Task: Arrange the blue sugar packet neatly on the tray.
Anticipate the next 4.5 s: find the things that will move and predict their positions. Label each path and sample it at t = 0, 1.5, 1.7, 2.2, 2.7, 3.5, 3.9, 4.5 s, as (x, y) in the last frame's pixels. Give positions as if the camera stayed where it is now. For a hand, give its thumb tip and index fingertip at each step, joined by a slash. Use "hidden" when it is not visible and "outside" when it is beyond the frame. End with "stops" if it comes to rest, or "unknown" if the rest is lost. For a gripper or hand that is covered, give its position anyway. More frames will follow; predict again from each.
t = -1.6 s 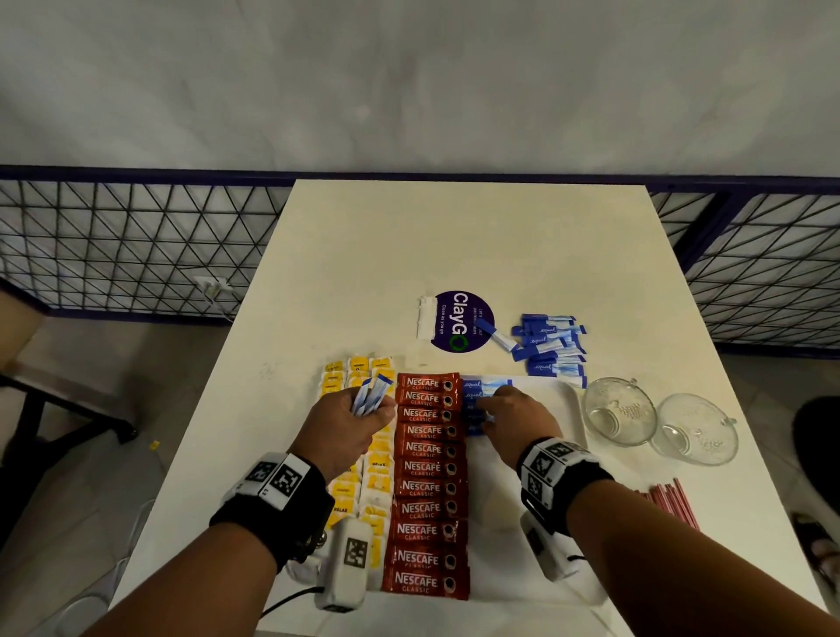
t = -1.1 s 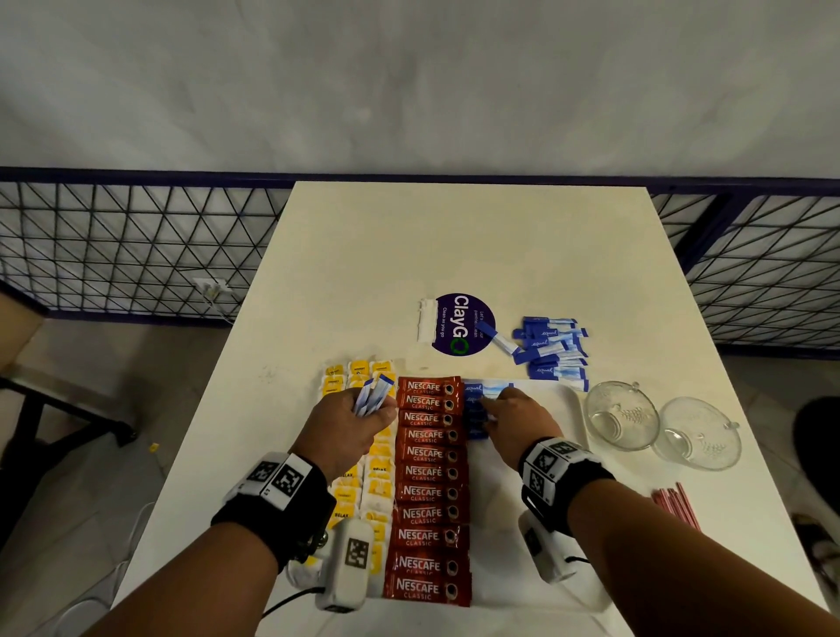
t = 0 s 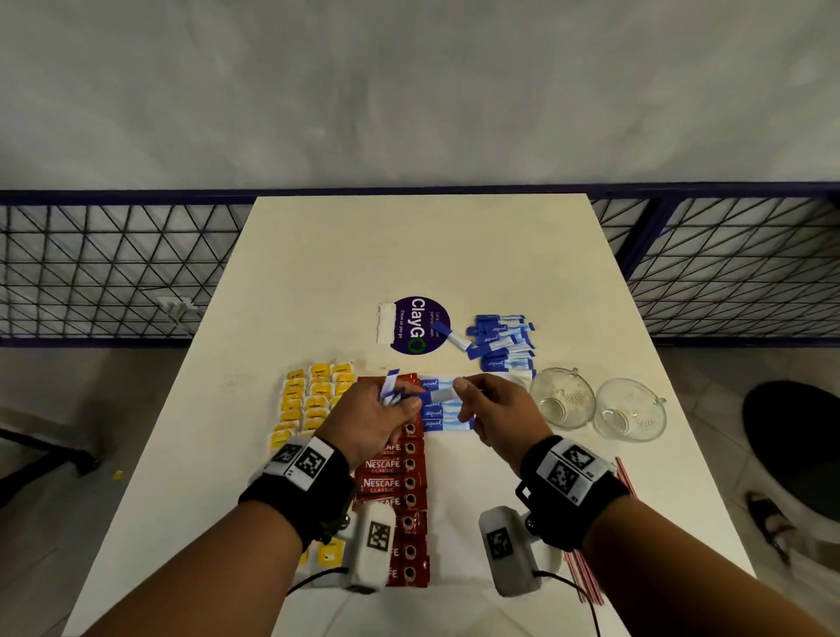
small bunch of blue sugar packets: (390, 386) (321, 407) (323, 407) (362, 420) (403, 433) (373, 407) (273, 427) hidden
blue sugar packet: (440, 394) (448, 438) (448, 437) (440, 442) stops
blue sugar packet: hidden hidden hidden hidden hidden (440, 410) (457, 453) (452, 448)
left hand: (413, 395)/(421, 395) (348, 410)/(353, 406) (350, 410)/(355, 406) (392, 430)/(373, 453) (426, 453)/(422, 453) (397, 399)/(394, 417) (285, 425)/(271, 434) (294, 428)/(266, 442)
right hand: (456, 376)/(453, 395) (468, 428)/(483, 441) (468, 428)/(483, 446) (420, 415)/(424, 421) (414, 406)/(414, 409) (473, 406)/(472, 411) (480, 457)/(482, 459) (473, 444)/(482, 463)

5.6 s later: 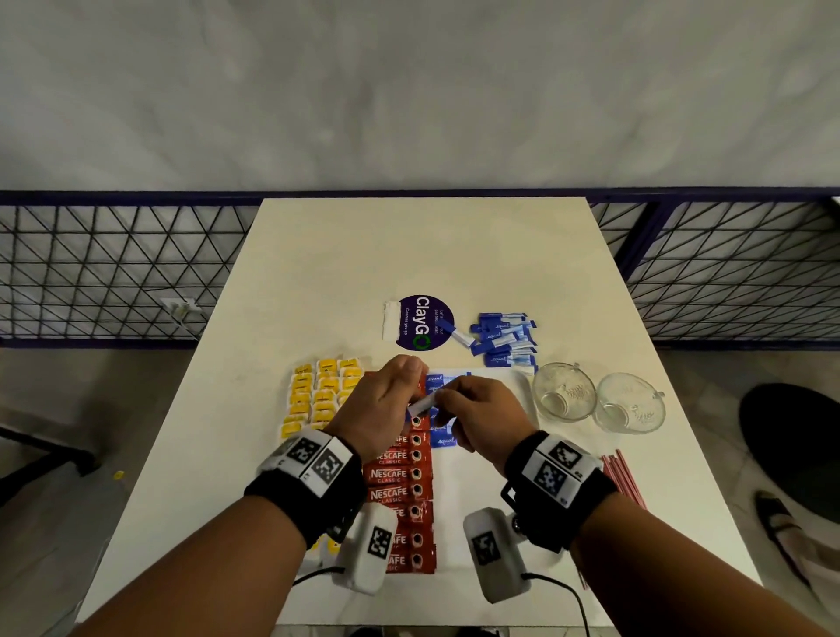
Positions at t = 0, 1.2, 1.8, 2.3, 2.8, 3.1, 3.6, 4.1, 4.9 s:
blue sugar packet: (423, 405) (449, 405) (461, 459) (458, 451) stops
blue sugar packet: hidden (389, 401) (332, 409) (322, 417) (343, 426) (384, 419) (455, 407) (459, 431) (459, 460)
left hand: (414, 358)/(431, 374) (418, 395)/(424, 394) (359, 409)/(356, 407) (352, 414)/(347, 415) (370, 427)/(358, 434) (444, 454)/(437, 428) (430, 413)/(437, 409) (402, 412)/(405, 413) (318, 448)/(274, 442)
right hand: (440, 391)/(434, 409) (475, 397)/(471, 396) (481, 454)/(485, 461) (474, 444)/(483, 465) (471, 431)/(487, 465) (416, 422)/(415, 421) (473, 392)/(471, 404) (485, 426)/(485, 432) (480, 452)/(494, 470)

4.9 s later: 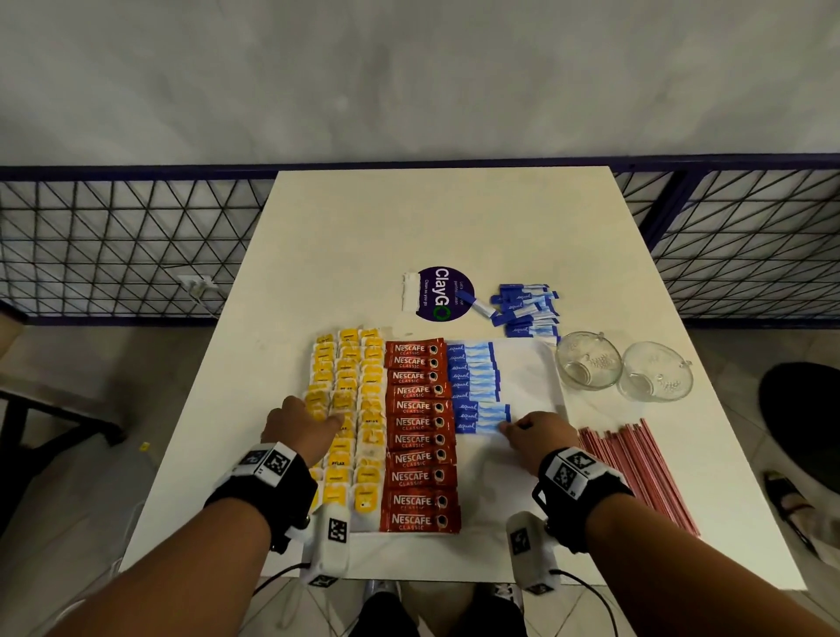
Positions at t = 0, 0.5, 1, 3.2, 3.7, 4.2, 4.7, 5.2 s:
large bunch of blue sugar packets: (524, 306) (524, 306) (524, 306) hidden (408, 332) (415, 326) (479, 372) (465, 360)
blue sugar packet: hidden hidden hidden hidden (438, 374) (489, 348) (514, 366) (523, 430)
left hand: (342, 414)/(298, 409) (328, 386)/(291, 377) unknown

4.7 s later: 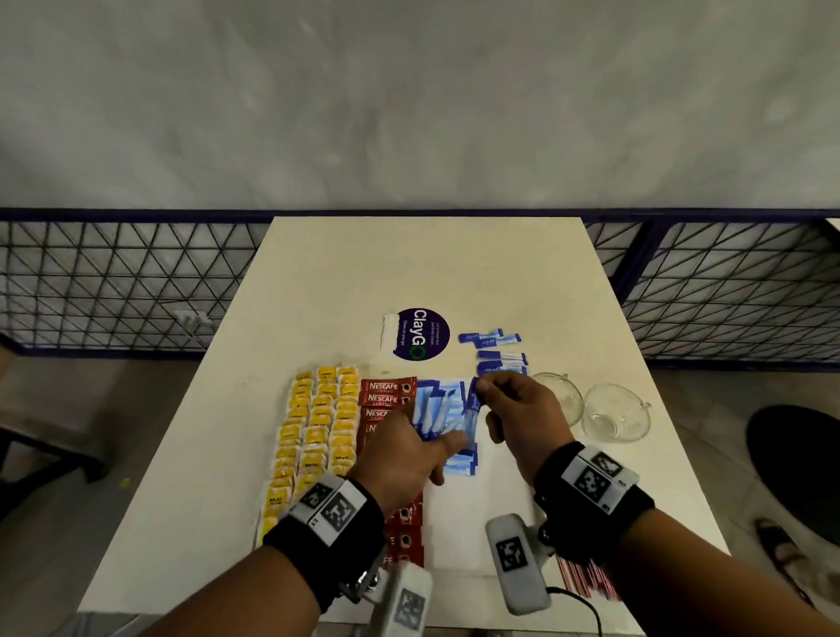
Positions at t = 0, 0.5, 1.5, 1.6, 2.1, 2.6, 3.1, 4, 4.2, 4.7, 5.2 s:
large bunch of blue sugar packets: (436, 411) (423, 399) (326, 435) (326, 437) (322, 438) (328, 440) (368, 441) (353, 428) (345, 436) (333, 440) (369, 450)
blue sugar packet: (471, 406) (476, 468) (448, 483) (448, 479) (447, 478) (448, 478) (441, 480) (441, 480) (441, 480) hidden hidden
blue sugar packet: hidden hidden hidden hidden hidden hidden (391, 450) (462, 492) (453, 491) stops
left hand: (460, 429)/(452, 448) (454, 422)/(440, 426) (359, 443)/(352, 447) (358, 445)/(351, 452) (355, 444)/(347, 446) (359, 446)/(352, 447) (398, 465)/(396, 455) (376, 438)/(379, 441) (367, 448)/(370, 451) (357, 451)/(360, 454) (390, 478)/(384, 482)
right hand: (482, 383)/(478, 390) (452, 419)/(456, 422) (467, 472)/(482, 477) (467, 471)/(483, 476) (460, 468)/(481, 475) (459, 467)/(477, 458) (405, 440)/(409, 442) (495, 498)/(495, 509) (480, 495)/(481, 509) (467, 484)/(481, 507) (432, 444)/(440, 449)

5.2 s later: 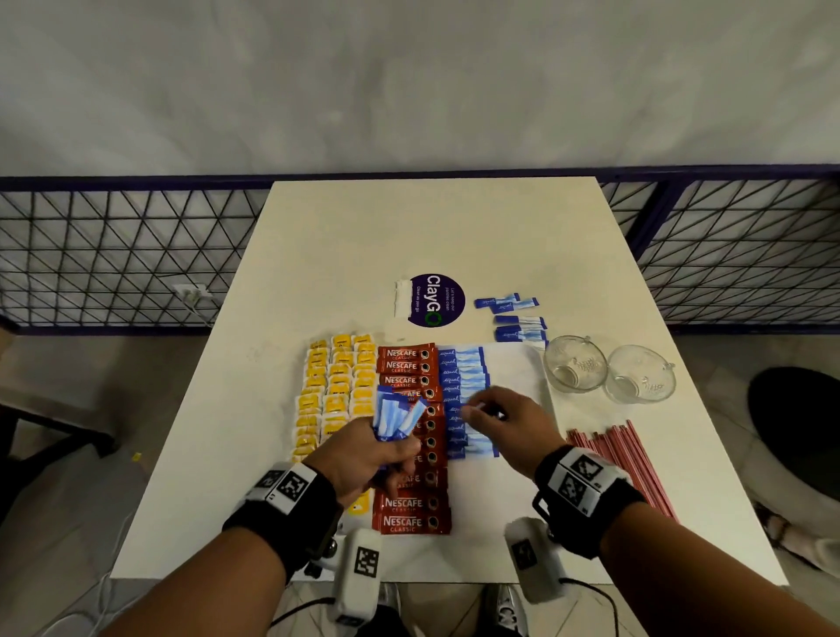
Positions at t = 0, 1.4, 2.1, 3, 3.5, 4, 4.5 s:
large bunch of blue sugar packets: (396, 415) (355, 404) (357, 405) (354, 405) (377, 413) (354, 395) (347, 400)
blue sugar packet: (413, 415) (475, 464) (473, 466) (459, 466) (466, 467) stops
blue sugar packet: hidden hidden hidden hidden hidden (400, 418) (479, 447)
left hand: (419, 442)/(413, 446) (375, 417)/(376, 428) (376, 417)/(377, 429) (374, 417)/(375, 428) (400, 437)/(394, 443) (382, 412)/(383, 418) (373, 413)/(373, 425)
right hand: (461, 407)/(468, 413) (496, 459)/(505, 482) (497, 457)/(510, 475) (468, 451)/(468, 450) (424, 420)/(430, 407) (421, 411)/(421, 417) (512, 448)/(512, 456)

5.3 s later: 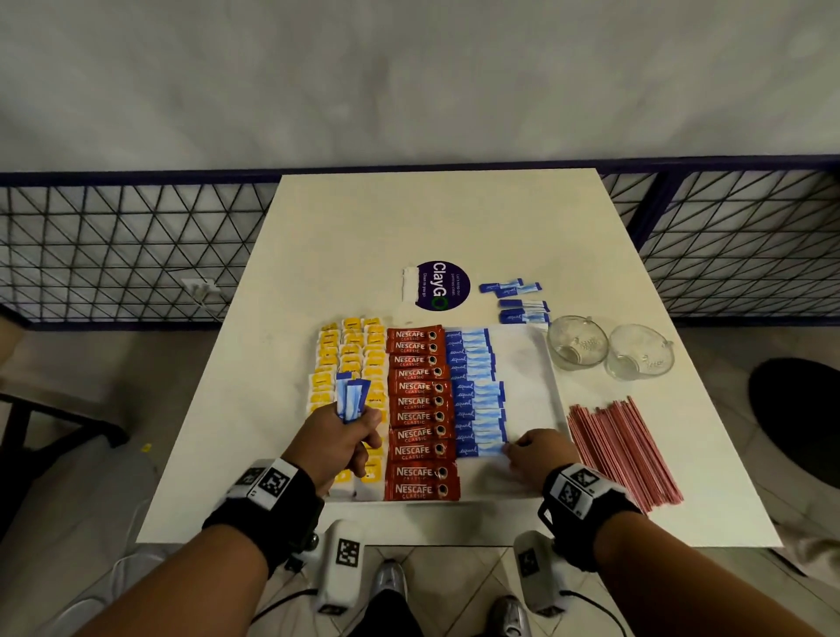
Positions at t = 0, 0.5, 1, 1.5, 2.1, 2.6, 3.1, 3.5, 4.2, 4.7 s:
large bunch of blue sugar packets: (350, 398) (353, 398) (439, 400) (429, 379) (387, 402) (376, 405) (375, 405) (394, 409) (407, 381) (328, 400)
blue sugar packet: hidden hidden (461, 404) (477, 399) (490, 466) (482, 463) (481, 462) (487, 463) (487, 463) hidden
blue sugar packet: hidden hidden hidden hidden hidden hidden hidden hidden (471, 403) (493, 468)
left hand: (375, 411)/(376, 423) (377, 412)/(377, 424) (465, 427)/(461, 432) (457, 395)/(455, 412) (410, 416)/(410, 428) (398, 420)/(399, 432) (399, 420)/(398, 434) (421, 429)/(413, 443) (442, 399)/(442, 411) (351, 406)/(348, 438)
right hand: (503, 442)/(515, 457) (504, 434)/(524, 464) (468, 395)/(471, 405) (490, 387)/(492, 400) (513, 458)/(522, 475) (502, 456)/(529, 472) (500, 455)/(529, 473) (482, 410)/(502, 435) (490, 402)/(495, 408) (520, 471)/(523, 474)

